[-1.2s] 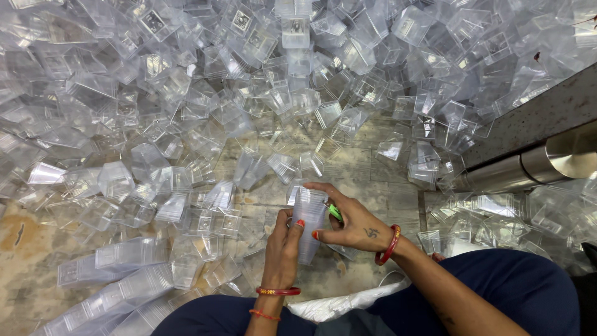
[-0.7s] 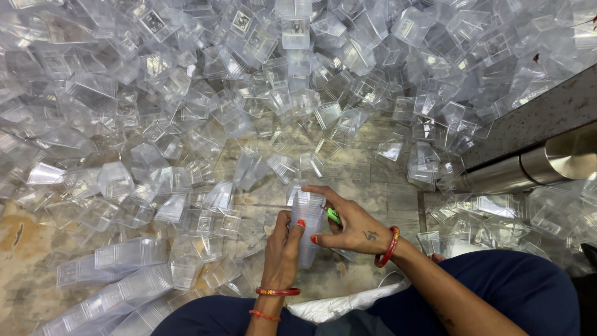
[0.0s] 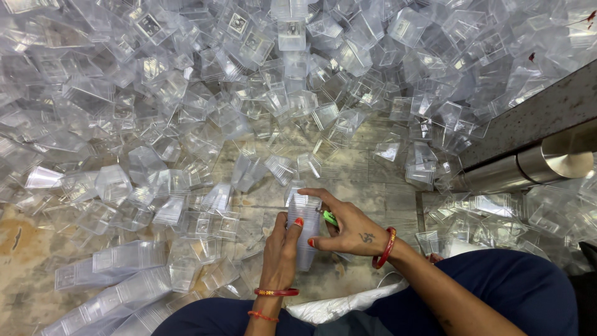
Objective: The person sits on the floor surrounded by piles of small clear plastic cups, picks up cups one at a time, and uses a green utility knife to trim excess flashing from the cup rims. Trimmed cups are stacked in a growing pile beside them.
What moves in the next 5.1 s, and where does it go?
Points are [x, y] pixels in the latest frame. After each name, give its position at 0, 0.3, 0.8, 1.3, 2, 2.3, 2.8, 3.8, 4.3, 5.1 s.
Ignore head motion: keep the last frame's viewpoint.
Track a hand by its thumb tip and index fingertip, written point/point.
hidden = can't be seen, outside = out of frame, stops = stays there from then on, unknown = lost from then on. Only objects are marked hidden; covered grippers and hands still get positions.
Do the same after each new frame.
stack of clear plastic cups: [304, 229] [305, 229] [304, 231] [301, 230] [302, 231] [302, 231] [281, 256] [337, 284] [304, 254] [290, 203]
green utility knife: [329, 217] [330, 218] [329, 219] [326, 219] [329, 215] [329, 215] [345, 229] [385, 274] [342, 252] [368, 147]
left hand: [296, 220]/[298, 225] [297, 220]/[298, 222] [296, 220]/[296, 224] [295, 218]/[293, 224] [291, 208]/[289, 213] [287, 208]/[286, 201] [252, 227]/[282, 223] [318, 262]/[322, 222] [298, 252]/[291, 212] [253, 175]/[280, 159]
right hand: [317, 244]/[301, 190] [318, 244]/[300, 189] [317, 247]/[300, 191] [315, 248]/[297, 191] [314, 246]/[299, 190] [313, 247]/[298, 191] [325, 240]/[317, 201] [351, 299]/[381, 282] [320, 261]/[339, 258] [347, 153]/[362, 155]

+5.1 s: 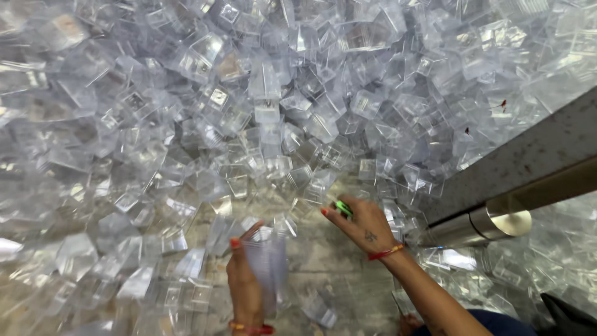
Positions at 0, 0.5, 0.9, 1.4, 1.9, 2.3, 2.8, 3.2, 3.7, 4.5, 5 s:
stack of clear plastic cups: [267, 269] [239, 257] [207, 257] [212, 256] [232, 256] [272, 259] [274, 257] [275, 255] [207, 256] stops
green utility knife: [342, 207] [316, 207] [345, 215] [294, 276] [297, 234] [337, 195] [341, 199] [320, 209] [283, 202] [296, 278] [296, 277]
clear plastic cup: hidden [281, 301] [281, 301] [277, 300] [274, 238] hidden hidden hidden hidden hidden hidden
clear plastic cup: hidden hidden hidden hidden hidden [308, 204] [311, 221] hidden hidden hidden hidden
left hand: [229, 241]/[257, 222] [198, 246]/[220, 229] [162, 254]/[186, 236] [168, 252]/[194, 234] [192, 242]/[214, 227] [273, 240]/[265, 214] [298, 257]/[273, 209] [283, 242]/[268, 214] [158, 245]/[173, 225] [164, 242]/[182, 220] [164, 242]/[181, 221]
right hand: [323, 214]/[337, 214] [306, 213]/[309, 198] [328, 226]/[322, 217] [282, 316]/[281, 282] [285, 251]/[291, 230] [320, 197]/[320, 199] [320, 211]/[319, 213] [301, 218]/[299, 212] [267, 203]/[271, 201] [277, 296]/[280, 257] [279, 301]/[281, 282]

